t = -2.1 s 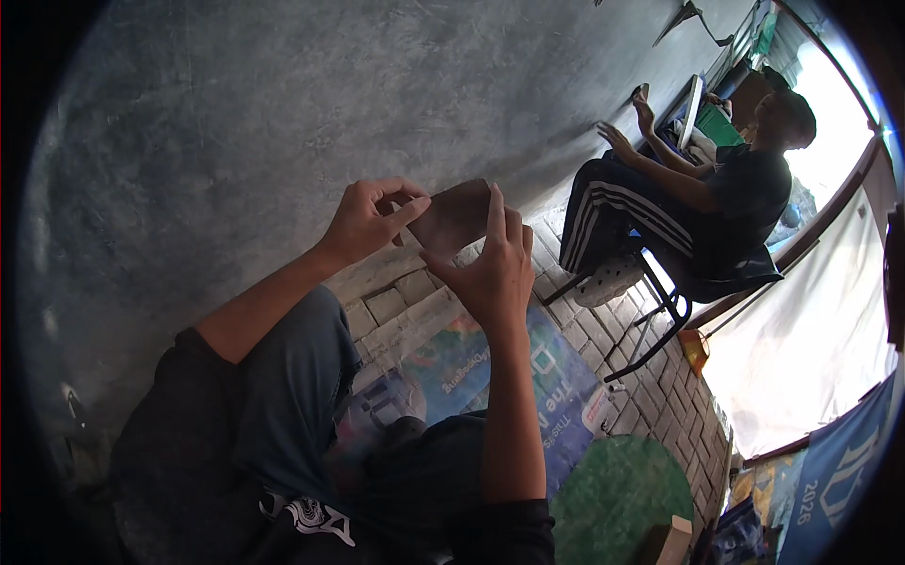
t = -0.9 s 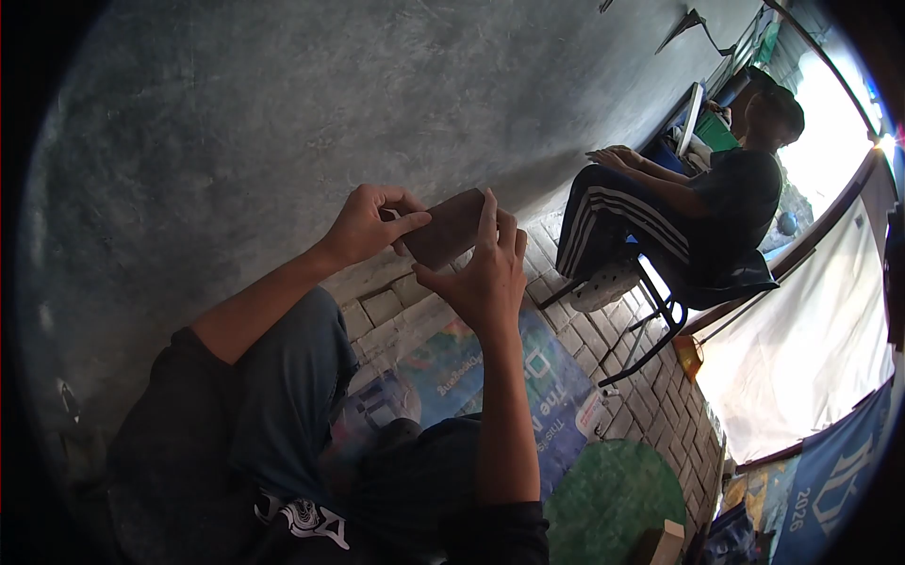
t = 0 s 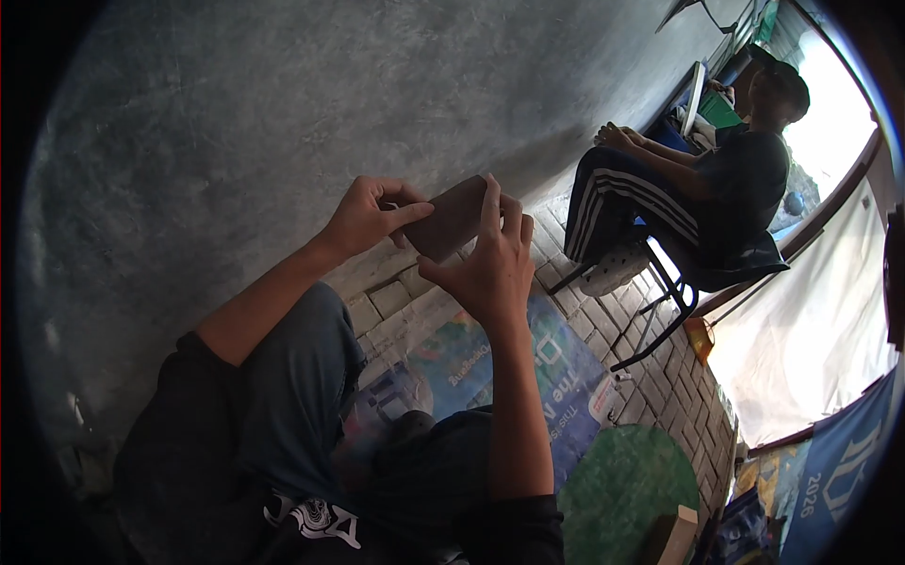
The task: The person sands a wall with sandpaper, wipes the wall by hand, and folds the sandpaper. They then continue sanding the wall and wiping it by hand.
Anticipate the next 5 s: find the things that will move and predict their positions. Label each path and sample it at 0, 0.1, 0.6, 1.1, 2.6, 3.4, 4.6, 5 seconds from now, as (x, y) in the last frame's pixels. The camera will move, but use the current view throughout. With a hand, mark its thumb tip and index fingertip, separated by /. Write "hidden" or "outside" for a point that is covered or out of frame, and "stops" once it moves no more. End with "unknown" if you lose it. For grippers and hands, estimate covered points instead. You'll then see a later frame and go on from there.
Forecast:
brown sandpaper sheet: (448, 219) (446, 219) (440, 221) (446, 217) (431, 216) (441, 191) (363, 143) (350, 151)
left hand: (430, 209)/(427, 212) (426, 211)/(422, 213) (421, 211)/(414, 214) (427, 200)/(429, 210) (415, 186)/(432, 188) (443, 213)/(445, 171) (374, 183)/(392, 144) (362, 188)/(380, 152)

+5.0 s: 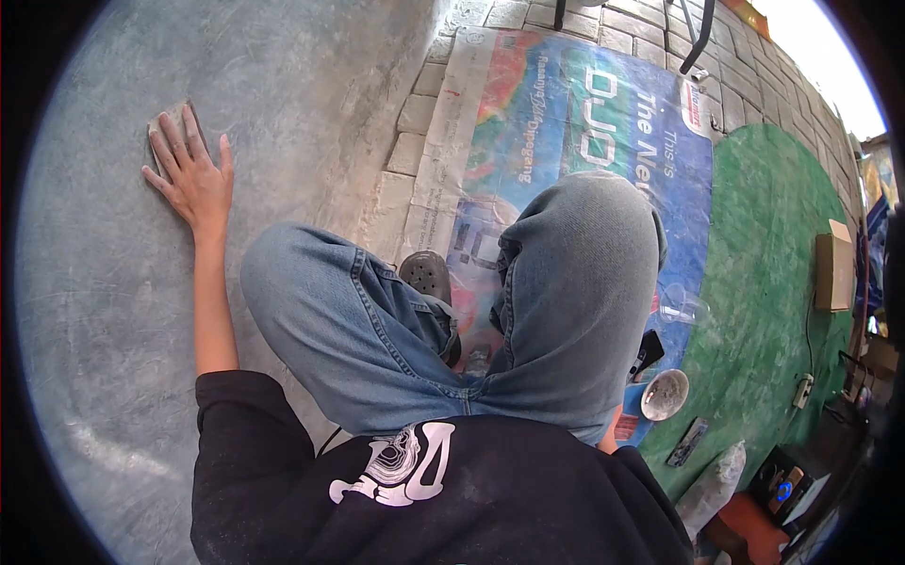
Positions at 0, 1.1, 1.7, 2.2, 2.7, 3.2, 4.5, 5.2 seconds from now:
right hand: (597, 387)/(611, 372) (599, 384)/(619, 365) (604, 380)/(618, 366) (604, 379)/(618, 366) (605, 378)/(618, 366) (605, 376)/(620, 363) (612, 373)/(627, 367) (625, 372)/(637, 372)

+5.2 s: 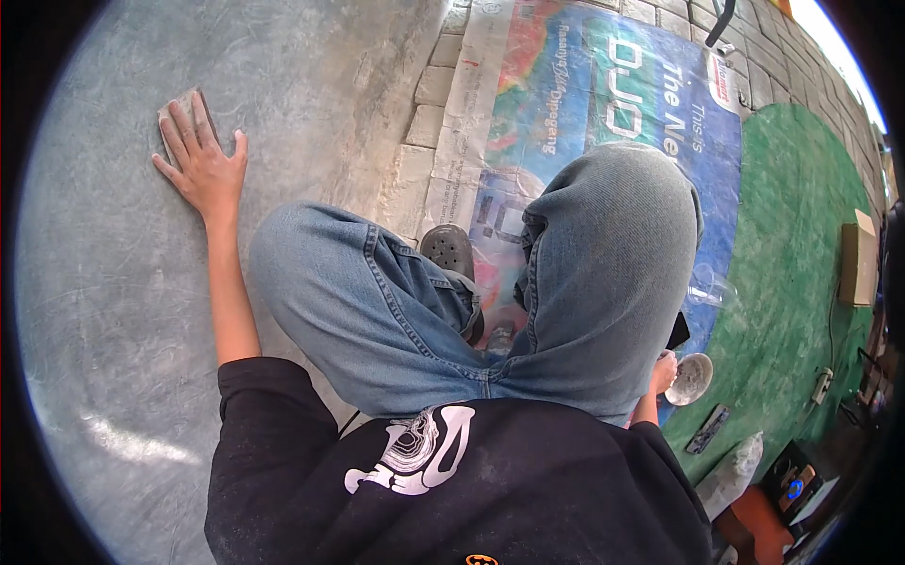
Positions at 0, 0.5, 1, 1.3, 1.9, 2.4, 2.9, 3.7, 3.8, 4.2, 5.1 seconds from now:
brown sandpaper sheet: (187, 124) (188, 124) (187, 123) (187, 124) (188, 125) (188, 125) (152, 86) (176, 115) (175, 115) (140, 131) (156, 95)
right hand: (650, 353)/(663, 354) (637, 360)/(638, 356) (642, 355)/(637, 352) (644, 354)/(641, 353) (645, 350)/(657, 348) (653, 344)/(668, 343) (686, 104)/(695, 91) (297, 108)/(292, 84) (293, 106)/(291, 83) (248, 144)/(247, 121) (281, 121)/(279, 98)

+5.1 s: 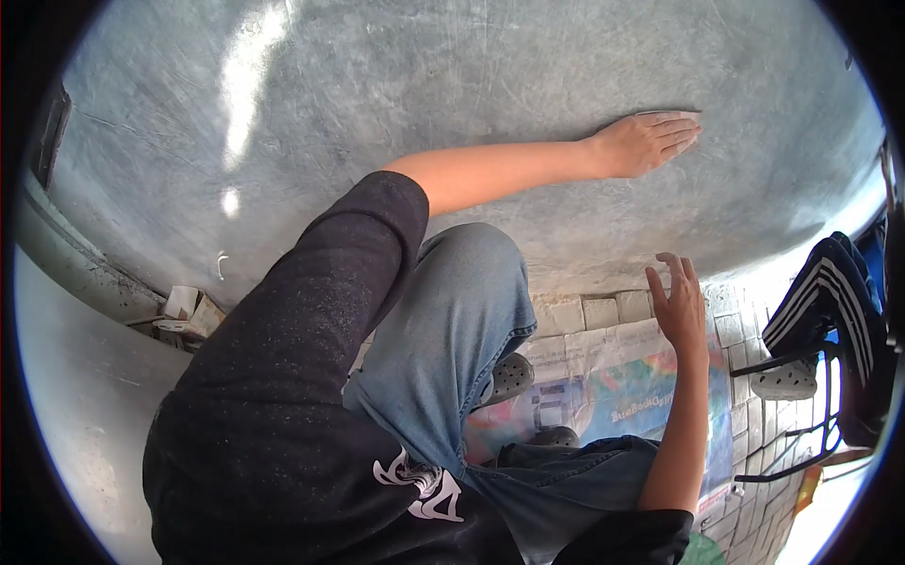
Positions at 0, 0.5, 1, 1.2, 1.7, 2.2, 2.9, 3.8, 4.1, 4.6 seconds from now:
brown sandpaper sheet: (665, 124) (680, 153) (681, 136) (704, 137) (700, 133) (683, 133) (704, 132) (749, 173) (719, 162) (712, 146)
left hand: (665, 148)/(691, 136) (674, 177)/(704, 169) (680, 165)/(707, 150) (701, 164)/(726, 150) (705, 166)/(723, 149) (687, 165)/(709, 148) (709, 164)/(724, 152) (672, 266)/(656, 280) (631, 332)/(616, 333) (628, 301)/(619, 298)
right hand: (652, 270)/(664, 258) (638, 295)/(646, 291) (631, 343)/(641, 337) (630, 353)/(640, 345) (635, 352)/(646, 343) (639, 362)/(647, 349) (627, 356)/(636, 341) (740, 167)/(749, 158) (708, 172)/(723, 144) (698, 150)/(712, 145)

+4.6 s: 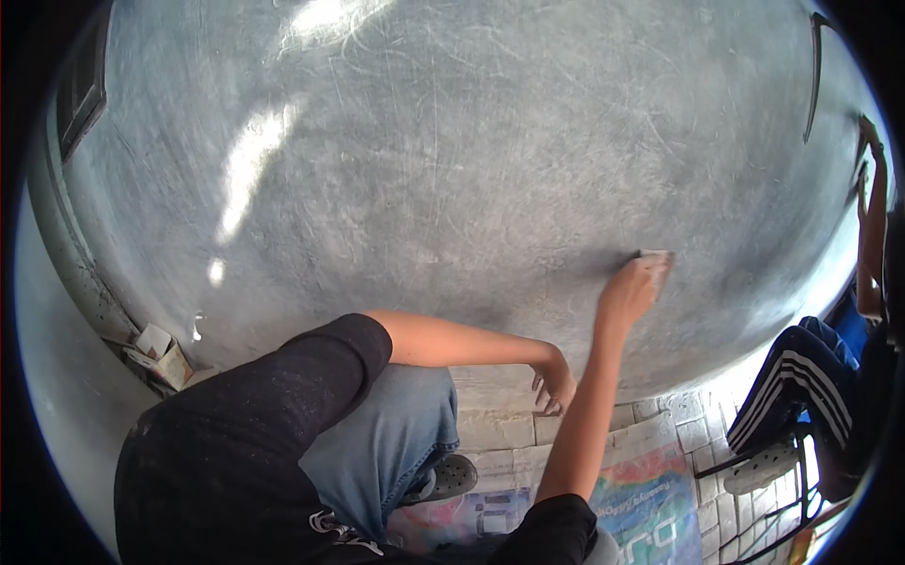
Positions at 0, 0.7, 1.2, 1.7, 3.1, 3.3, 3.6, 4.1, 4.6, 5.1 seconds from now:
brown sandpaper sheet: (653, 266) (669, 275) (652, 277) (667, 312) (586, 369) (616, 356) (538, 217) (605, 371) (594, 236) (577, 366)
left hand: (563, 418)/(558, 415) (548, 426)/(542, 419) (546, 427)/(540, 422) (522, 401)/(518, 391) (524, 398)/(521, 389) (527, 400)/(525, 391) stops
right hand: (639, 271)/(654, 264) (644, 277)/(662, 270) (642, 280)/(656, 266) (650, 307)/(672, 295) (612, 358)/(595, 359) (622, 330)/(613, 324) (502, 257)/(527, 218) (614, 348)/(609, 343) (541, 252)/(591, 236) (597, 337)/(583, 325)

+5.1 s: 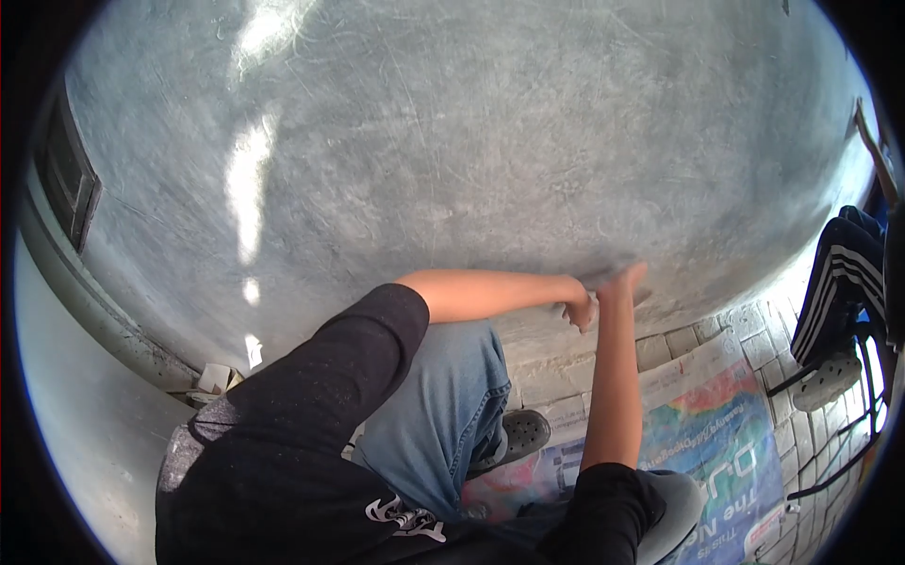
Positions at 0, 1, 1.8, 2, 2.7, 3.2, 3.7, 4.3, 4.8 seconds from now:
brown sandpaper sheet: (625, 294) (582, 216) (614, 260) (630, 281) (634, 273) (624, 269) stops
right hand: (638, 259)/(622, 250) (555, 192)/(579, 198) (614, 221)/(611, 233) (636, 234)/(621, 247) (596, 273)/(610, 263) (591, 267)/(589, 270) (586, 272)/(585, 278) (573, 267)/(580, 274) (578, 265)/(573, 281)

